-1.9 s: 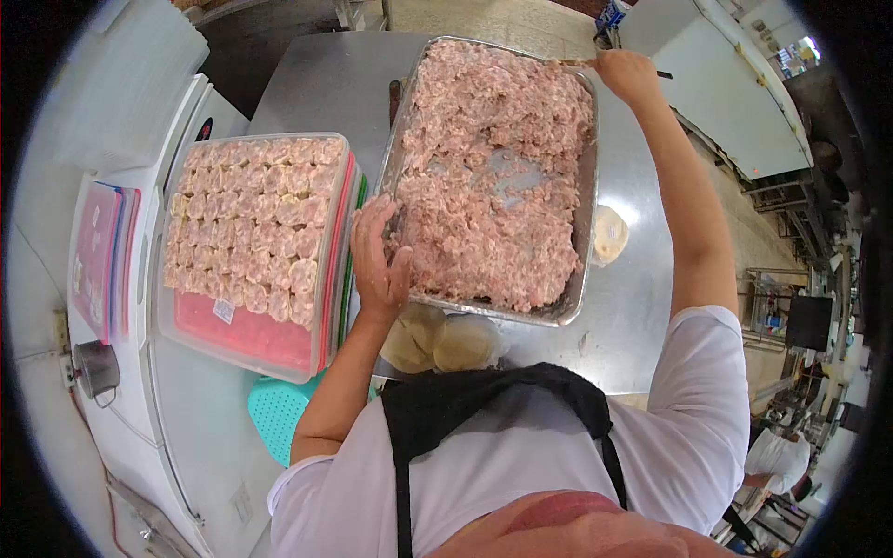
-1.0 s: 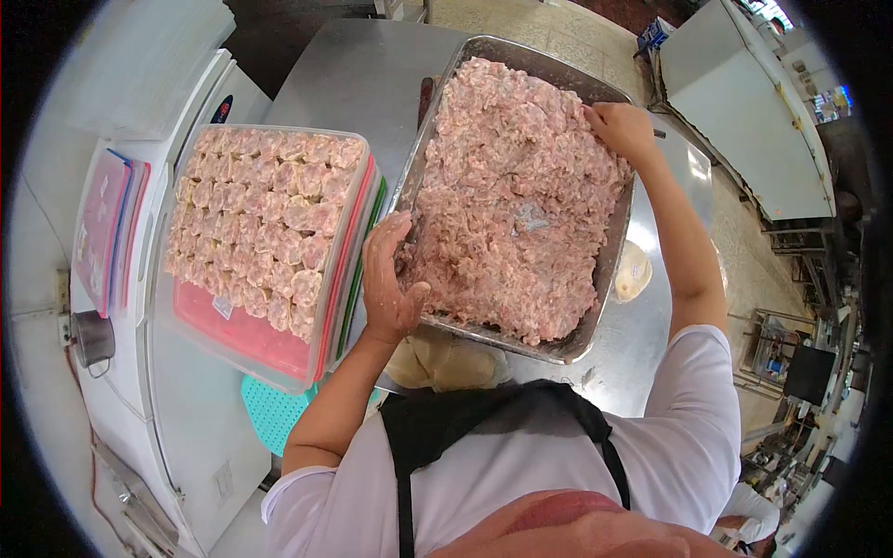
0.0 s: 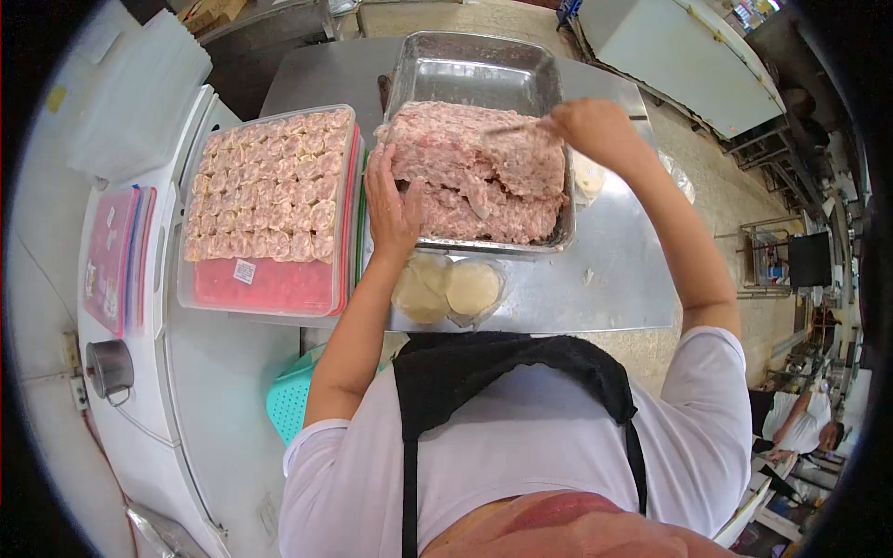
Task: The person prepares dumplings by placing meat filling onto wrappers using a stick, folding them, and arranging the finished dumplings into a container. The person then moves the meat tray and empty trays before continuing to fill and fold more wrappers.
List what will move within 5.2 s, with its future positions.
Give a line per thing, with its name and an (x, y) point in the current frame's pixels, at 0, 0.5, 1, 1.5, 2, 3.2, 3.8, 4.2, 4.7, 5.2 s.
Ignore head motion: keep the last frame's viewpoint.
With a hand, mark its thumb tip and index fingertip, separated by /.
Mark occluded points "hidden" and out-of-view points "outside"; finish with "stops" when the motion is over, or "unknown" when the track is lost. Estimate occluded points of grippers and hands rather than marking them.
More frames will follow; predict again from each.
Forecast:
flat dark wooden stick: (561, 123) (534, 207) (504, 83) (427, 102) (537, 165) (585, 149) (588, 199) (588, 142) (576, 100) (551, 167)
mass of pink minced meat filling: (474, 170) (472, 174) (437, 182) (459, 176) (464, 172) (485, 174) (491, 175) (486, 172) (495, 151) (490, 148)
left hand: (423, 175)/(392, 143) (426, 172)/(391, 142) (401, 165)/(367, 143) (394, 150)/(367, 129) (408, 167)/(407, 144) (445, 166)/(434, 144) (447, 172)/(439, 144) (448, 176)/(430, 147) (450, 129)/(437, 116) (443, 123)/(435, 108)
right hand: (542, 122)/(568, 121) (509, 203)/(527, 205) (486, 96)/(499, 89) (421, 114)/(431, 111) (507, 184)/(522, 175) (566, 138)/(576, 145) (568, 198)/(573, 198) (563, 144)/(578, 144) (564, 97)/(567, 100) (547, 160)/(548, 162)

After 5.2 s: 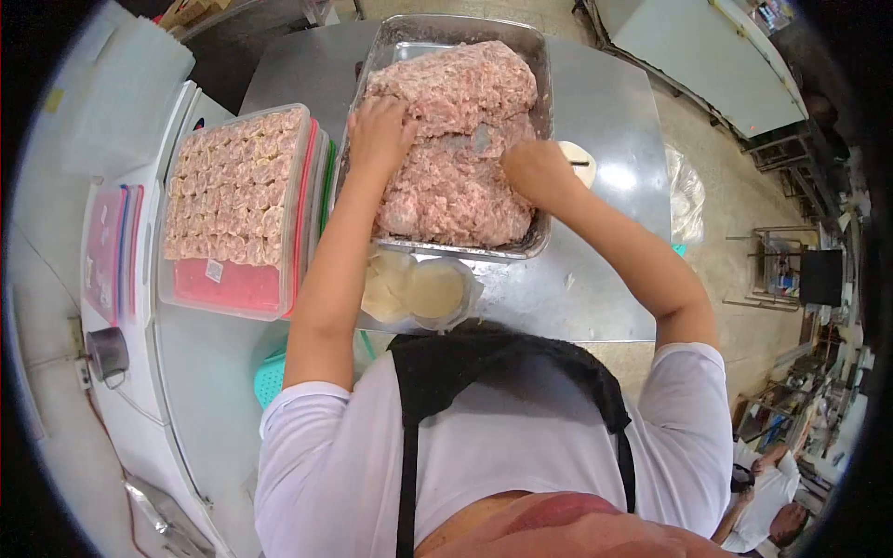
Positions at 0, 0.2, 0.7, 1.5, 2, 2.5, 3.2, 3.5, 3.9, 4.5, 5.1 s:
flat dark wooden stick: (527, 162) (568, 89) (511, 177) (496, 75) (485, 143) (515, 65) (556, 155) (572, 225) (589, 208) (563, 188) (534, 224)
mass of pink minced meat filling: (453, 142) (447, 143) (427, 150) (413, 153) (423, 155) (432, 149) (426, 157) (418, 159) (417, 162) (431, 162) (445, 156)
left hand: (407, 115)/(399, 98) (397, 162)/(389, 144) (372, 171)/(370, 154) (366, 175)/(360, 154) (367, 175)/(361, 154) (375, 173)/(366, 154) (360, 172)/(355, 151) (366, 173)/(360, 151) (369, 172)/(357, 150) (368, 177)/(354, 153) (360, 180)/(348, 156)
right hand: (522, 154)/(525, 156) (565, 85)/(571, 89) (503, 175)/(510, 178) (479, 85)/(495, 84) (472, 150)/(480, 149) (510, 65)/(516, 67) (540, 154)/(550, 157) (540, 211)/(556, 219) (570, 206)/(578, 210) (543, 201)/(550, 194) (516, 225)/(524, 215)

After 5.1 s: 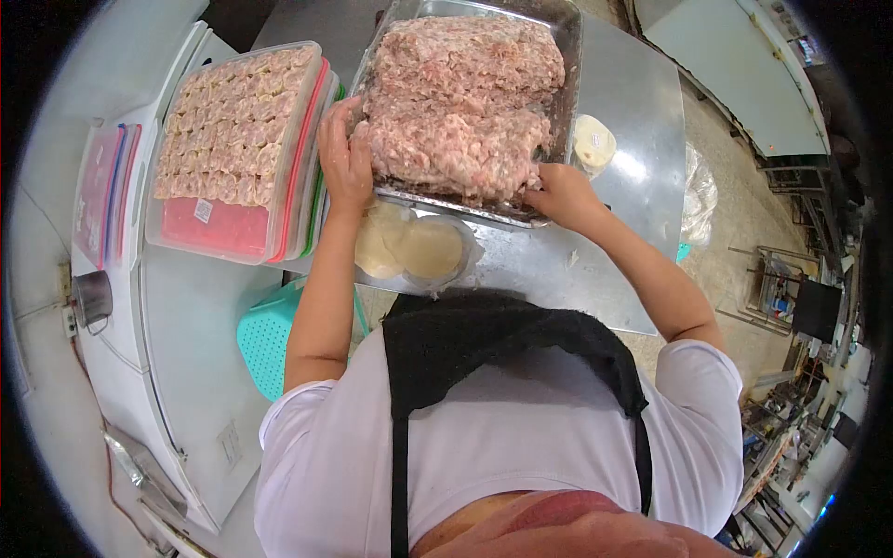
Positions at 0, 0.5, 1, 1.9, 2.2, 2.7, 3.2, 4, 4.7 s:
flat dark wooden stick: (544, 193) (541, 84) (550, 69) (582, 83) (550, 151) (529, 119) (550, 61) (490, 124) (564, 47)
mass of pink minced meat filling: (460, 107) (441, 72) (435, 70) (436, 83) (442, 106) (424, 111) (442, 105) (435, 99) (434, 103)
left hand: (365, 122)/(356, 97) (406, 130)/(361, 92) (388, 115)/(349, 81) (409, 165)/(400, 138) (374, 162)/(374, 137) (472, 142)/(471, 116) (400, 143)/(400, 130) (379, 128)/(358, 93) (384, 129)/(365, 93)
right hand: (525, 191)/(535, 182) (514, 83)/(535, 82) (550, 69)/(532, 58) (564, 74)/(573, 78) (542, 151)/(537, 148) (514, 131)/(521, 99) (536, 61)/(545, 59) (464, 121)/(482, 117) (554, 47)/(571, 53)

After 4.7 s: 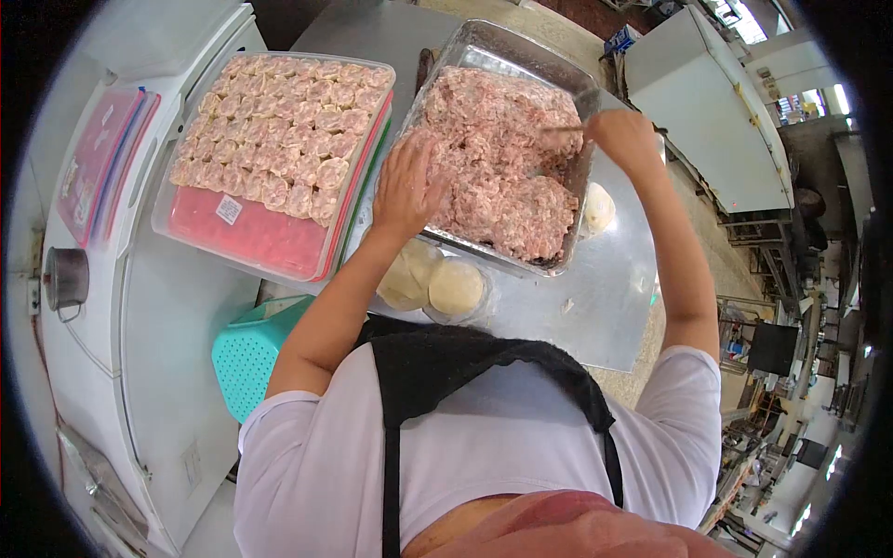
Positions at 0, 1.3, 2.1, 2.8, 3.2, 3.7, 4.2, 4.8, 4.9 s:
flat dark wooden stick: (600, 128) (529, 227) (584, 220) (514, 113) (541, 164) (510, 174) (514, 174) (591, 237) (613, 248)
left hand: (444, 171)/(432, 132) (443, 167)/(428, 135) (437, 162)/(434, 137) (405, 150)/(401, 123) (382, 147)/(391, 121) (422, 148)/(413, 122) (432, 156)/(426, 130) (441, 158)/(441, 140) (442, 158)/(441, 140)
right hand: (592, 127)/(603, 134) (538, 226)/(538, 228) (575, 217)/(575, 220) (492, 113)/(505, 114) (519, 172)/(524, 171) (490, 165)/(503, 174) (506, 170)/(509, 174) (585, 231)/(582, 234) (606, 241)/(605, 244)

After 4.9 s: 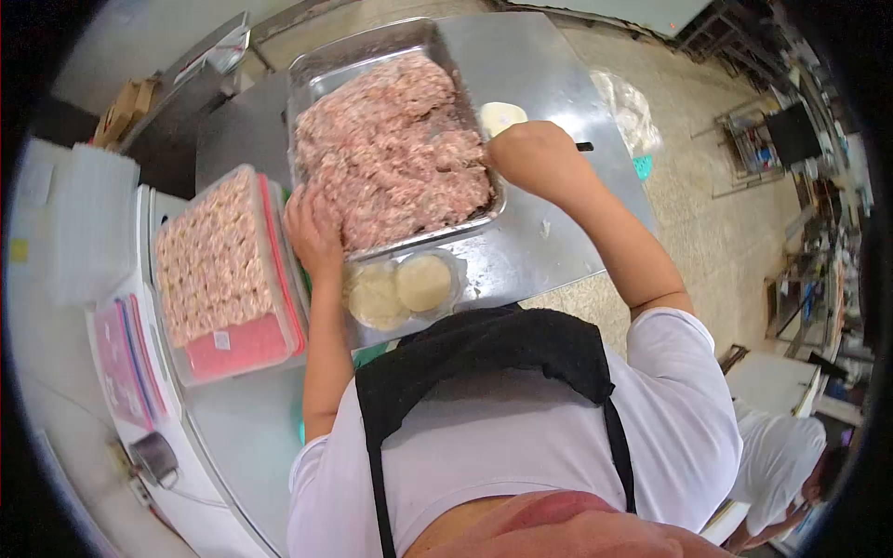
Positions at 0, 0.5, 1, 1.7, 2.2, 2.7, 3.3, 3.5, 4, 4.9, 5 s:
flat dark wooden stick: (523, 153) (513, 184) (505, 185) stops
left hand: (322, 198)/(317, 184) (332, 195)/(322, 186) (332, 195)/(319, 187) (328, 201)/(311, 194) (371, 356)/(356, 346) (276, 528)/(264, 534) outside outside outside unknown
right hand: (506, 153)/(511, 157) (507, 184)/(507, 166) (473, 148)/(484, 143) (504, 164)/(482, 137) (525, 212)/(512, 182) (385, 341)/(379, 311) (328, 420)/(303, 406) (323, 416)/(300, 400) (315, 444)/(293, 431) (460, 413)/(456, 386) (484, 409)/(482, 380)

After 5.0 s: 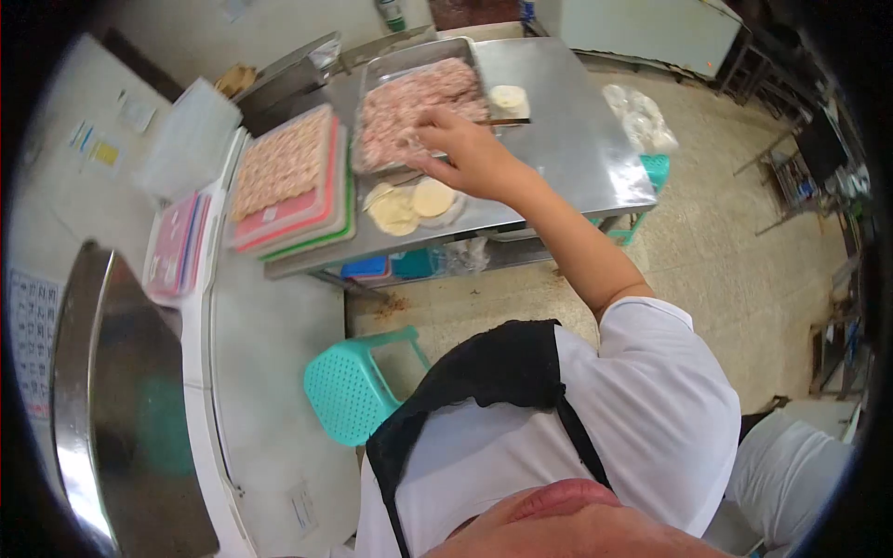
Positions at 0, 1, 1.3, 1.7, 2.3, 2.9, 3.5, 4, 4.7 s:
empty steel tray: (126, 412) (610, 102) (682, 85) (653, 40) (279, 115) (203, 446) (315, 404) (336, 420) (228, 475)

